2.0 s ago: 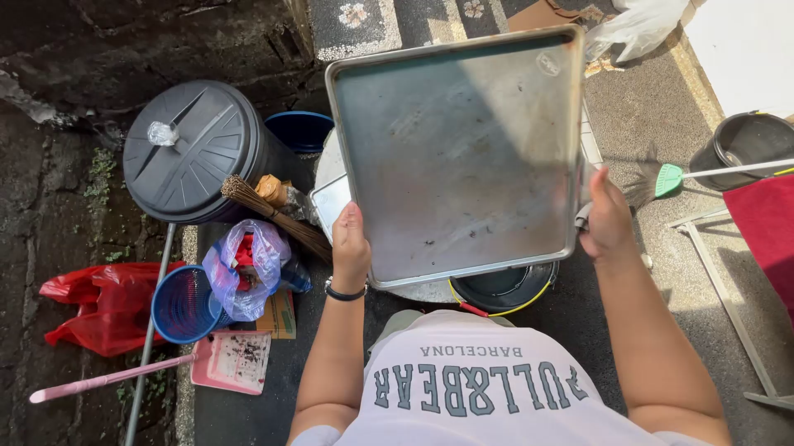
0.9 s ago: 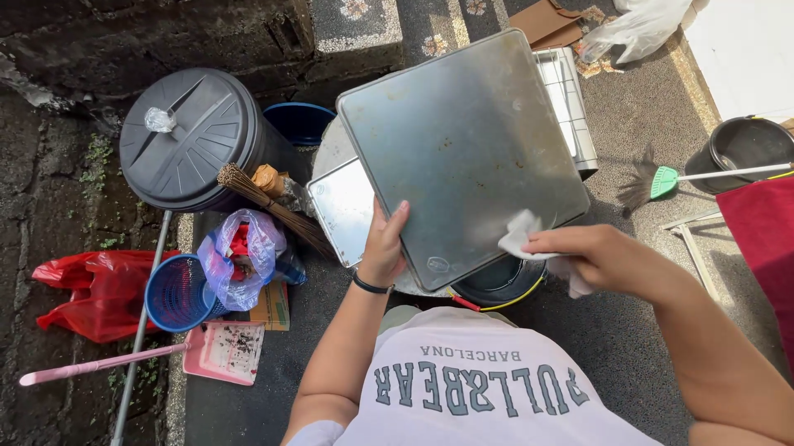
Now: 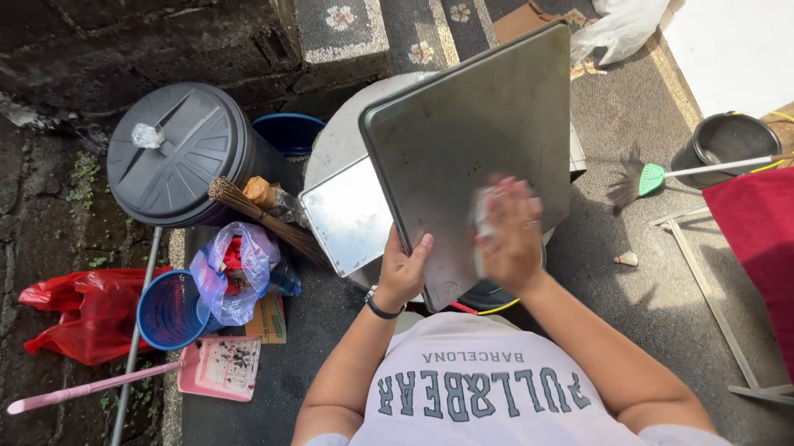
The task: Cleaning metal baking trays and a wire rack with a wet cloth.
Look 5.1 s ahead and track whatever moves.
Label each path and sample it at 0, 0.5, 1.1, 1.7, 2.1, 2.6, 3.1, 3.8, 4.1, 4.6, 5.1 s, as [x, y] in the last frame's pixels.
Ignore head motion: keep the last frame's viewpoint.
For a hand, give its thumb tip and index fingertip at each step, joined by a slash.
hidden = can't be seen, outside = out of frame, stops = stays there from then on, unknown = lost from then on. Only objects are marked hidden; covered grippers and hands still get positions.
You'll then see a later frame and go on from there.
square metal baking tray: [471, 161] [501, 180] [517, 186] [491, 148] [470, 134] [432, 106] [412, 114] [465, 154] [439, 145] [441, 139] [488, 180]
white cleaning cloth: [485, 223] [483, 198] [473, 118] [441, 194] [488, 163] [469, 186] [506, 157] [444, 180] [517, 155] [472, 213] [571, 168]
left hand: [427, 239]/[422, 215] [448, 249]/[450, 221] [442, 255]/[448, 237] [438, 236]/[443, 229] [437, 225]/[439, 216] [419, 211]/[416, 200] [408, 217]/[402, 199] [429, 230]/[428, 212] [407, 235]/[410, 231] [413, 230]/[417, 215] [416, 255]/[419, 256]
right hand: [482, 231]/[495, 191] [477, 214]/[486, 168] [455, 144]/[458, 93] [434, 204]/[441, 154] [492, 157]/[520, 115] [476, 187]/[496, 143] [517, 152]/[529, 118] [450, 193]/[456, 146] [524, 151]/[547, 115] [474, 220]/[480, 182] [606, 124]/[581, 140]

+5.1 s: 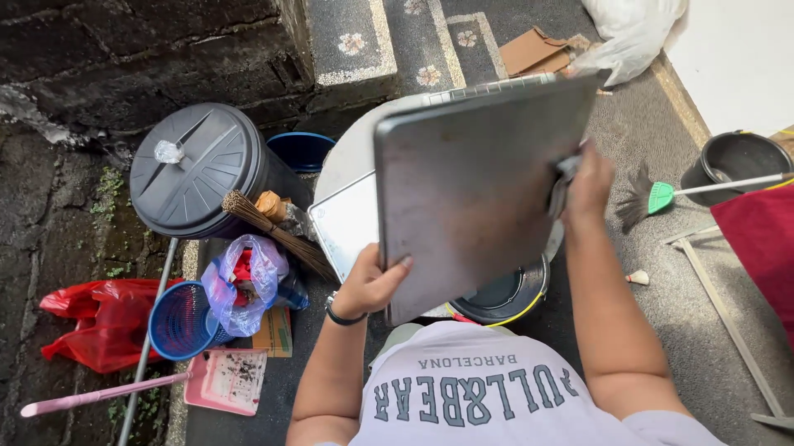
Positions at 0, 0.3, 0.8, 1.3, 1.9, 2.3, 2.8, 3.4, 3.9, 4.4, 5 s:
square metal baking tray: [478, 192] [485, 217] [487, 217] [414, 130] [399, 140] [476, 179] [336, 172] [350, 239] [365, 244] [358, 238] [356, 240]
white cleaning cloth: [563, 183] [575, 127] [443, 144] [418, 236] [531, 161] [449, 197] [449, 185] [430, 278] [436, 273] [420, 268] [417, 270]
left hand: [408, 263]/[411, 265] [422, 273]/[428, 269] [429, 260]/[432, 251] [399, 202]/[401, 190] [364, 213]/[359, 186] [433, 236]/[440, 217] [338, 276]/[336, 264] [355, 296]/[358, 258] [322, 284]/[320, 286] [317, 275]/[312, 280] [318, 276]/[315, 281]
right hand: [594, 141]/[572, 156] [607, 101]/[600, 88] [414, 169]/[410, 119] [437, 222]/[398, 202] [549, 152]/[555, 115] [454, 210]/[453, 161] [449, 157]/[443, 162] [408, 252]/[403, 250] [414, 254]/[411, 254] [406, 245]/[416, 235] [405, 244]/[415, 242]

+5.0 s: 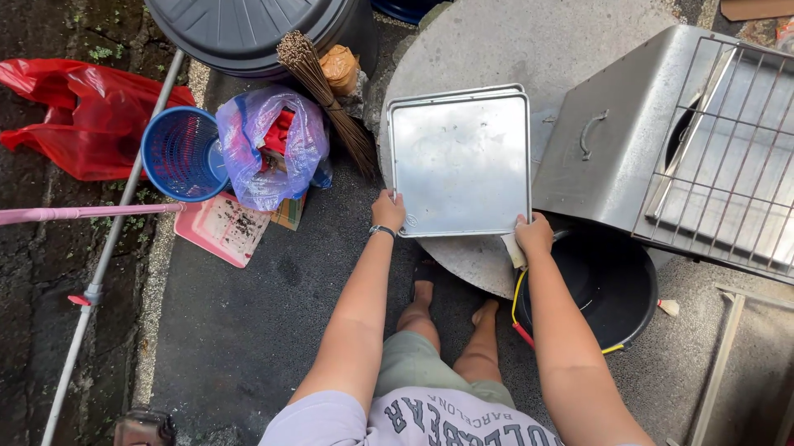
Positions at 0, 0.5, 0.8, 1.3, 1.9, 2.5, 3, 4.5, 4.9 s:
square metal baking tray: [459, 166] [456, 166] [475, 169] stops
white cleaning cloth: [515, 249] [512, 265] [543, 293] [604, 336] [638, 358] [657, 334] [658, 369] [596, 287] [560, 276]
left hand: [401, 194]/[393, 194] [403, 199]/[387, 191] [458, 220]/[455, 206] [614, 334]/[615, 319] [632, 340]/[630, 336] [643, 349]/[645, 326] [639, 351]/[639, 339] [600, 314]/[610, 303] [552, 281]/[549, 281]
right hand: [519, 215]/[530, 214] [523, 237]/[546, 226] [560, 276]/[562, 265] [621, 318]/[606, 303] [635, 363]/[649, 335] [663, 345]/[660, 341] [680, 347]/[679, 344] [606, 321]/[603, 288] [567, 279]/[570, 273]

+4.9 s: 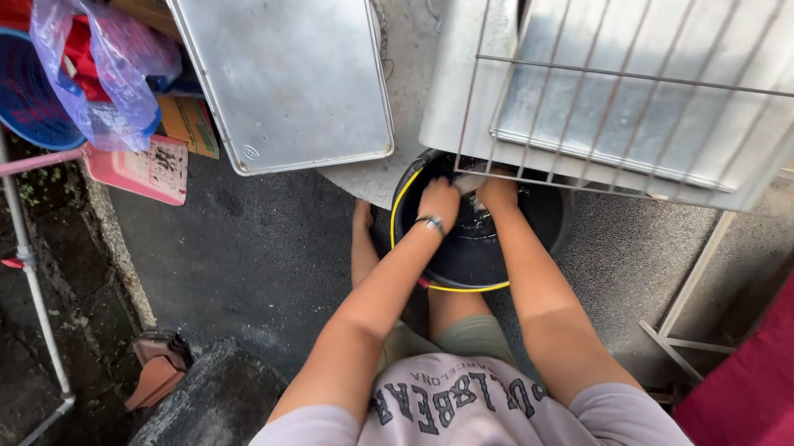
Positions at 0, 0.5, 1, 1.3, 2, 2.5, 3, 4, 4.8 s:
white cleaning cloth: [468, 185] [482, 192] [473, 186] [464, 208] [492, 234] [487, 223] [479, 213] [486, 256] [522, 317]
left hand: [451, 195]/[450, 195] [478, 180]/[490, 203] [471, 184]/[461, 188] [483, 194]/[482, 200] [505, 249]/[510, 241] [499, 239]/[492, 238] [490, 231]/[482, 223] [469, 282]/[488, 240] [523, 316]/[527, 312]
right hand: [482, 186]/[487, 176] [482, 219]/[484, 204] [482, 207]/[481, 206] [475, 249]/[473, 241] [491, 212]/[484, 191] [481, 194]/[474, 190] [484, 195]/[479, 185] [500, 260]/[503, 253] [514, 310]/[548, 290]

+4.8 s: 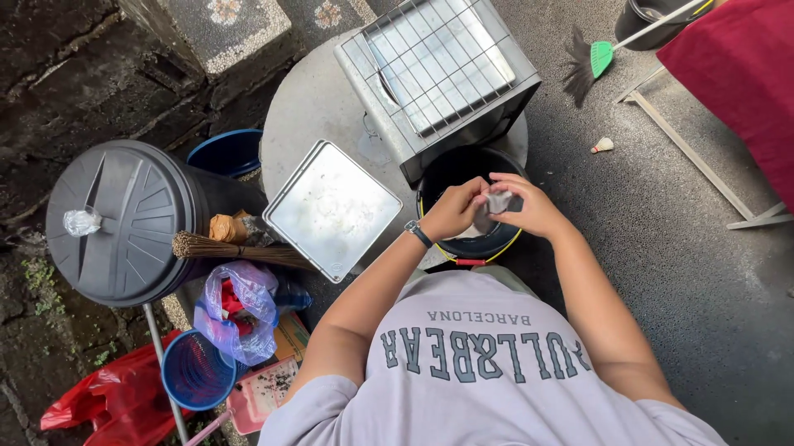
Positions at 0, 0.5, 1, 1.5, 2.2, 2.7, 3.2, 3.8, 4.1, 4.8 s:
white cleaning cloth: [494, 207] [477, 179] [454, 165] [481, 152] [477, 168] [504, 162] [505, 157] [545, 110] [541, 13] [549, 71]
metal wire rack: [439, 69] [439, 69] [439, 69] [439, 69] [439, 69] [410, 61] [413, 65] [413, 55] [426, 42] [436, 65]
left hand: [485, 199]/[485, 196] [430, 163]/[430, 157] [439, 107]/[463, 100] [481, 143]/[483, 131] [447, 143]/[450, 129] [355, 113]/[365, 120] [353, 102]/[364, 97] [352, 94]/[372, 78] [366, 83]/[389, 72] [370, 95]/[393, 85]
right hand: [495, 215]/[493, 186] [498, 169]/[492, 164] [457, 149]/[475, 87] [511, 164]/[486, 152] [487, 153]/[471, 154] [516, 151]/[500, 147] [519, 143]/[502, 139] [561, 103]/[543, 93] outside [578, 56]/[554, 51]

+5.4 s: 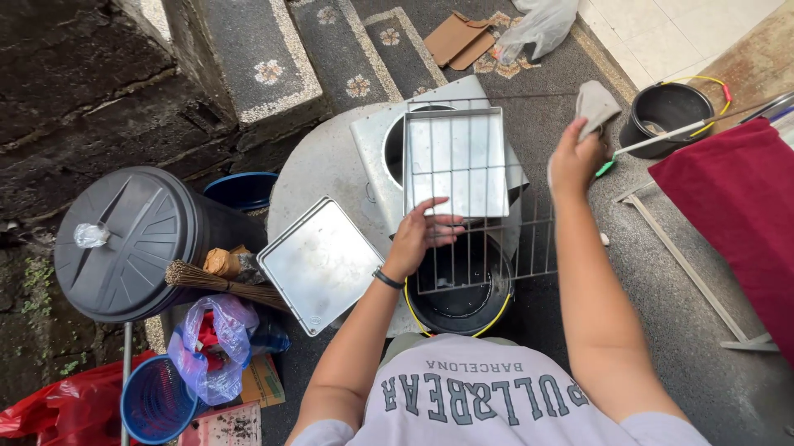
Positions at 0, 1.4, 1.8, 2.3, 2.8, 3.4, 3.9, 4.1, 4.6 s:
white cleaning cloth: [593, 111] [562, 101] [477, 140] [537, 135] [392, 223] [420, 197] [536, 117] [425, 191] [517, 124]
metal wire rack: [490, 192] [467, 211] [475, 183] [419, 163] [426, 157] [375, 134] [356, 136] [356, 118] [309, 105]
left hand: [417, 207]/[445, 199] [407, 258]/[430, 247] [390, 248]/[419, 239] [356, 249]/[388, 221] [373, 231]/[383, 202] [340, 225]/[342, 183] [313, 238]/[324, 185] [319, 223]/[326, 175] [271, 225]/[279, 174]
right hand: [576, 122]/[569, 130] [589, 104]/[587, 86] [445, 170]/[464, 127] [564, 144]/[560, 125] [405, 248]/[383, 227] [414, 226]/[428, 182] [517, 142]/[519, 124] [409, 228]/[415, 183] [507, 154]/[519, 124]

